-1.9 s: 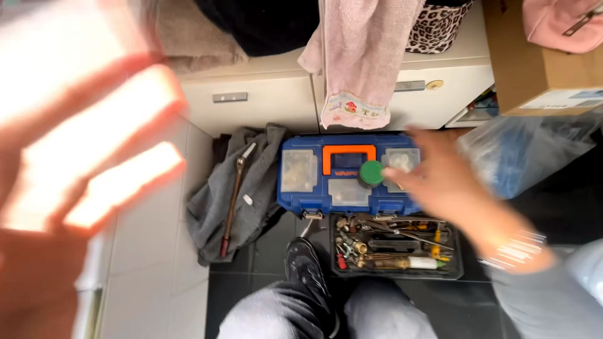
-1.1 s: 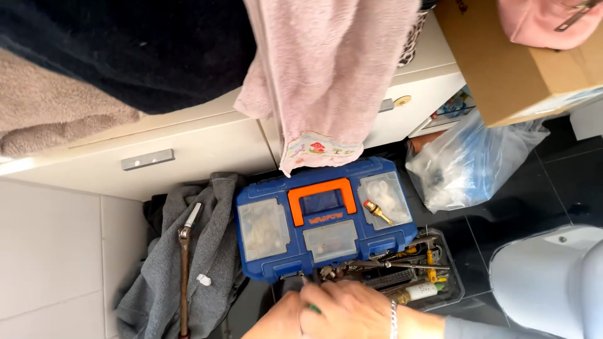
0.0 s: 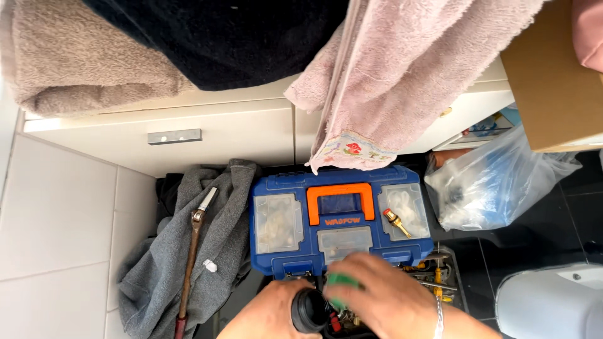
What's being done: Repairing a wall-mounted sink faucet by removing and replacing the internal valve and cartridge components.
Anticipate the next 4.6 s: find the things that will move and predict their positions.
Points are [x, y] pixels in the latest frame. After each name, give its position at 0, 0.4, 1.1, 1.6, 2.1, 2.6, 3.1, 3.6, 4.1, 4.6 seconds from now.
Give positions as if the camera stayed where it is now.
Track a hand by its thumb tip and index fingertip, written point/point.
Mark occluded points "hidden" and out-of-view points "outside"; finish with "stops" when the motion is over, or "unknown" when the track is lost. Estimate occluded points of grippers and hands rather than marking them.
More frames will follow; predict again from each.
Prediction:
green round lid: [341, 286] [355, 239] stops
small black grease jar: [309, 310] [305, 282] [312, 253] [299, 248] [286, 247] [286, 246] [292, 250] stops
brass valve cartridge with red seal: [396, 221] [393, 247] [390, 284] [296, 303] [265, 278] [262, 275] [259, 282] outside outside outside
left hand: [322, 329]/[317, 302] [321, 305]/[312, 263] [331, 274]/[306, 237] [304, 311]/[317, 280] [279, 279]/[285, 267] [279, 277]/[286, 267] [275, 287]/[280, 267] outside/[296, 320] outside outside
right hand: [347, 313]/[328, 292] [365, 242]/[371, 211] [392, 294]/[389, 268] [317, 308]/[314, 264] [290, 272]/[285, 246] [291, 268]/[292, 252] [306, 281]/[294, 251] [368, 336]/[342, 306] outside outside

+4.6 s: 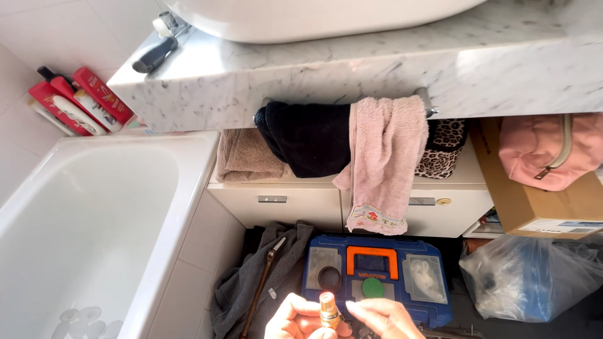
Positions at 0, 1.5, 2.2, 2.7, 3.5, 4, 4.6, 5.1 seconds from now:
brass valve cartridge with red seal: [329, 312] outside [343, 336] [344, 334] [341, 329] [342, 337] [289, 334] [299, 262]
left hand: [335, 328]/[321, 306] outside outside outside outside/[308, 333] outside outside [296, 270]/[289, 256]
right hand: [360, 328]/[354, 304] outside/[363, 325] outside outside outside/[367, 334] outside/[379, 336] [385, 328]/[393, 285] [364, 303]/[381, 270]

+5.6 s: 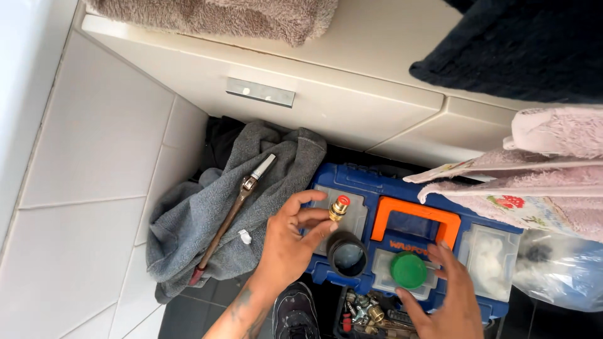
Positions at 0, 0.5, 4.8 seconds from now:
brass valve cartridge with red seal: [338, 209] [325, 213] hidden
left hand: [334, 226]/[324, 199] [325, 228]/[311, 211] unknown
right hand: [405, 288]/[450, 242] [462, 320]/[490, 305] unknown

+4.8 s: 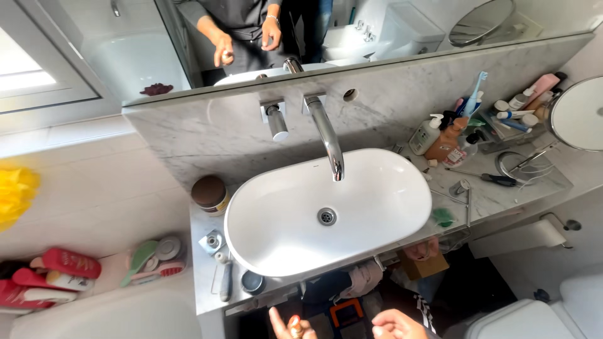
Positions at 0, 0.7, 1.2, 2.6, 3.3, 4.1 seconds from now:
brass valve cartridge with red seal: hidden [389, 188] [367, 90] [355, 88] [353, 87] [350, 87]
right hand: [382, 319]/[383, 309] [398, 209]/[390, 207] [371, 103]/[364, 110] [355, 90]/[353, 99] [352, 92]/[349, 98] [352, 89]/[345, 100]

